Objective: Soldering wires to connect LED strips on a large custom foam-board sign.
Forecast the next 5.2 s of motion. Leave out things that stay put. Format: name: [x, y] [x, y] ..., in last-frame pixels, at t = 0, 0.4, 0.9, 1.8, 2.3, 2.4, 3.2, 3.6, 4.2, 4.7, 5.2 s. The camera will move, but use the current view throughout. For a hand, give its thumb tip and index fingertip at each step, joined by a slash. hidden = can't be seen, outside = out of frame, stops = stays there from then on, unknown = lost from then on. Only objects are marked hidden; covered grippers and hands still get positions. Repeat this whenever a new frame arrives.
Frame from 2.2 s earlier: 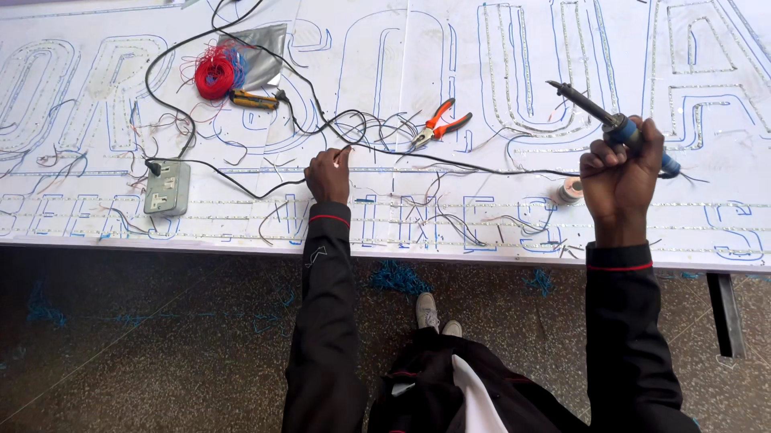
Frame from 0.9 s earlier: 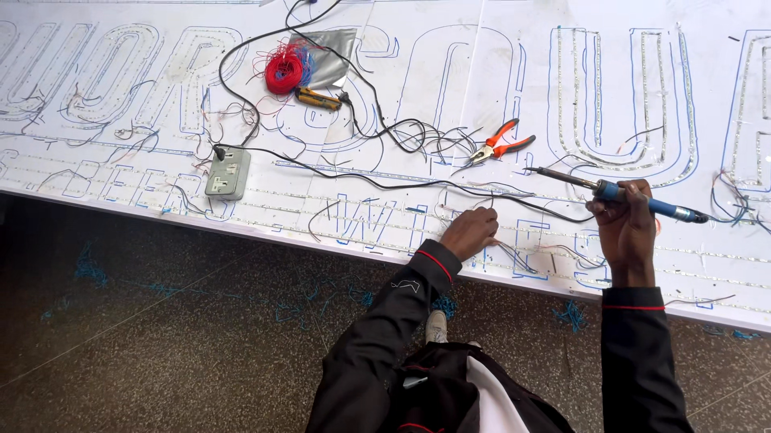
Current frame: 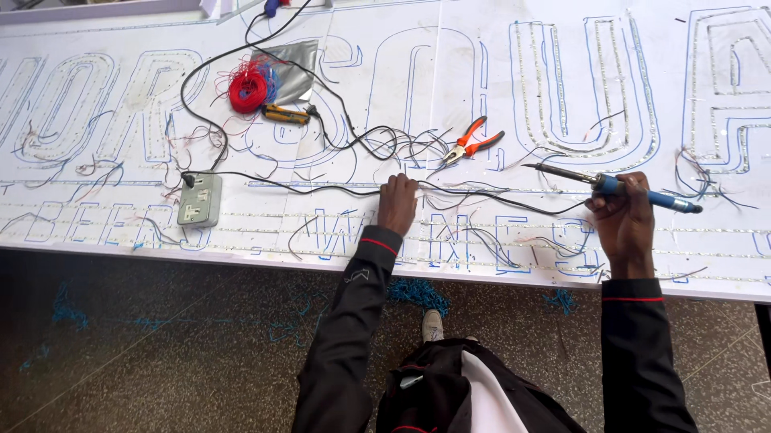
blue-handled soldering iron: [611, 184] [628, 190] outside outside outside outside outside outside outside outside outside
grey power socket box: [200, 200] [200, 200] [200, 200] [234, 199] [335, 259] [355, 257] [443, 229] stops
left hand: [414, 199]/[415, 190] [464, 239]/[462, 232] [341, 172]/[338, 163] [245, 208]/[218, 201] [351, 266]/[328, 258] [369, 264]/[348, 256] [505, 206]/[508, 196] [474, 204]/[470, 179] [492, 177]/[489, 177] [470, 255]/[476, 256] [475, 206]/[469, 199]
right hand: [627, 178]/[625, 188] [652, 182]/[647, 191] outside outside outside outside outside outside outside outside outside

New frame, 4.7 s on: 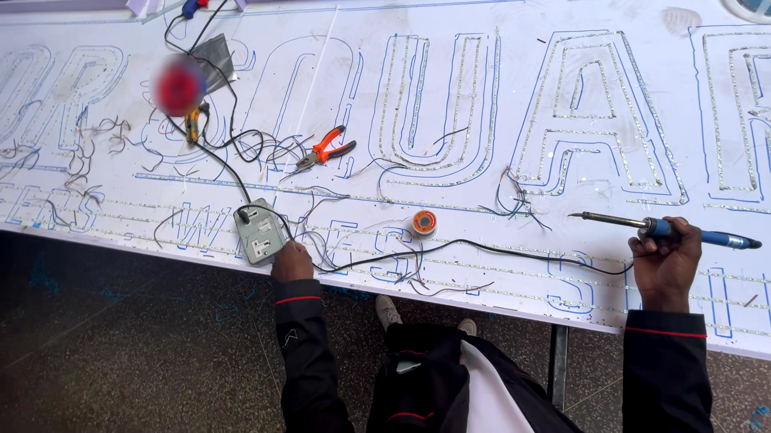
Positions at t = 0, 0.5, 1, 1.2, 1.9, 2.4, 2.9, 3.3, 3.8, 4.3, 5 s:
blue-handled soldering iron: [658, 229] [658, 227] [660, 228] [658, 227] [671, 224] [669, 226] [681, 226] [687, 229] [684, 227] stops
bunch of short thin wires: [282, 149] [282, 149] [282, 149] [282, 149] [295, 155] [275, 140] [410, 158] [507, 190] [501, 199] [430, 151] [416, 176]
left hand: [297, 254]/[305, 256] [307, 210]/[306, 204] [284, 174]/[281, 176] [270, 146]/[271, 145] [300, 157]/[292, 149] [266, 136]/[266, 131] [409, 148]/[407, 145] [550, 214]/[520, 180] [519, 217]/[523, 206] [433, 161]/[439, 154] [449, 194]/[457, 181]
right hand: [675, 221]/[673, 234] [675, 220]/[672, 236] [676, 223]/[676, 240] [674, 221]/[675, 237] [685, 218]/[684, 236] [683, 218]/[681, 234] [696, 220]/[695, 241] [706, 223]/[695, 224] [704, 222]/[695, 222] [701, 223]/[690, 222] [698, 224]/[688, 223]

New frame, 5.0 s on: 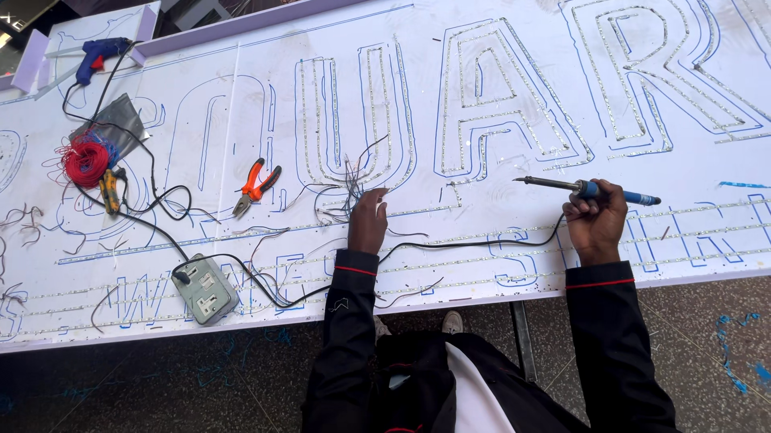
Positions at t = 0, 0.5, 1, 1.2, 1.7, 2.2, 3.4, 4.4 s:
blue-handled soldering iron: [587, 189] [580, 188] [576, 189] [578, 189] [570, 174] [567, 177] [552, 151] [561, 144]
left hand: [382, 205]/[386, 190] [323, 257]/[324, 244] [275, 287]/[279, 285] [262, 274]/[262, 270] [458, 243]/[448, 244] [462, 275]/[471, 277] [384, 158]/[392, 157] [446, 157]/[444, 161]
right hand: [601, 181]/[593, 182] [593, 178]/[585, 180] [587, 182]/[588, 194] [589, 182]/[591, 195] [588, 180]/[583, 159] [550, 172]/[567, 166] [564, 150]/[551, 142] [563, 127]/[558, 138]

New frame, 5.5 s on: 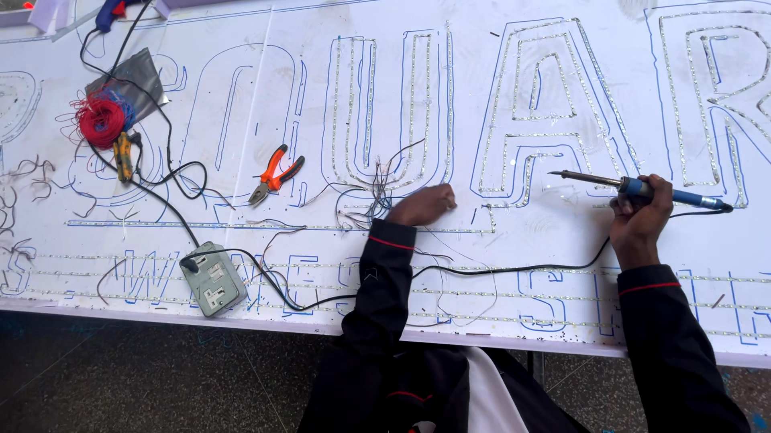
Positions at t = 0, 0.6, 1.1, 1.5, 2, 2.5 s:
blue-handled soldering iron: [635, 188] [640, 174] [654, 175] [693, 179] [701, 187] [655, 183]
left hand: [454, 204]/[451, 207] [505, 208]/[501, 209] [535, 238]/[527, 235] [535, 241]/[525, 239] [531, 238]/[523, 237] [527, 226]/[523, 227]
right hand: [652, 177]/[645, 185] [658, 165]/[648, 170] [674, 167]/[670, 170] [719, 173]/[701, 181] [722, 179]/[710, 189] [677, 174]/[670, 179]

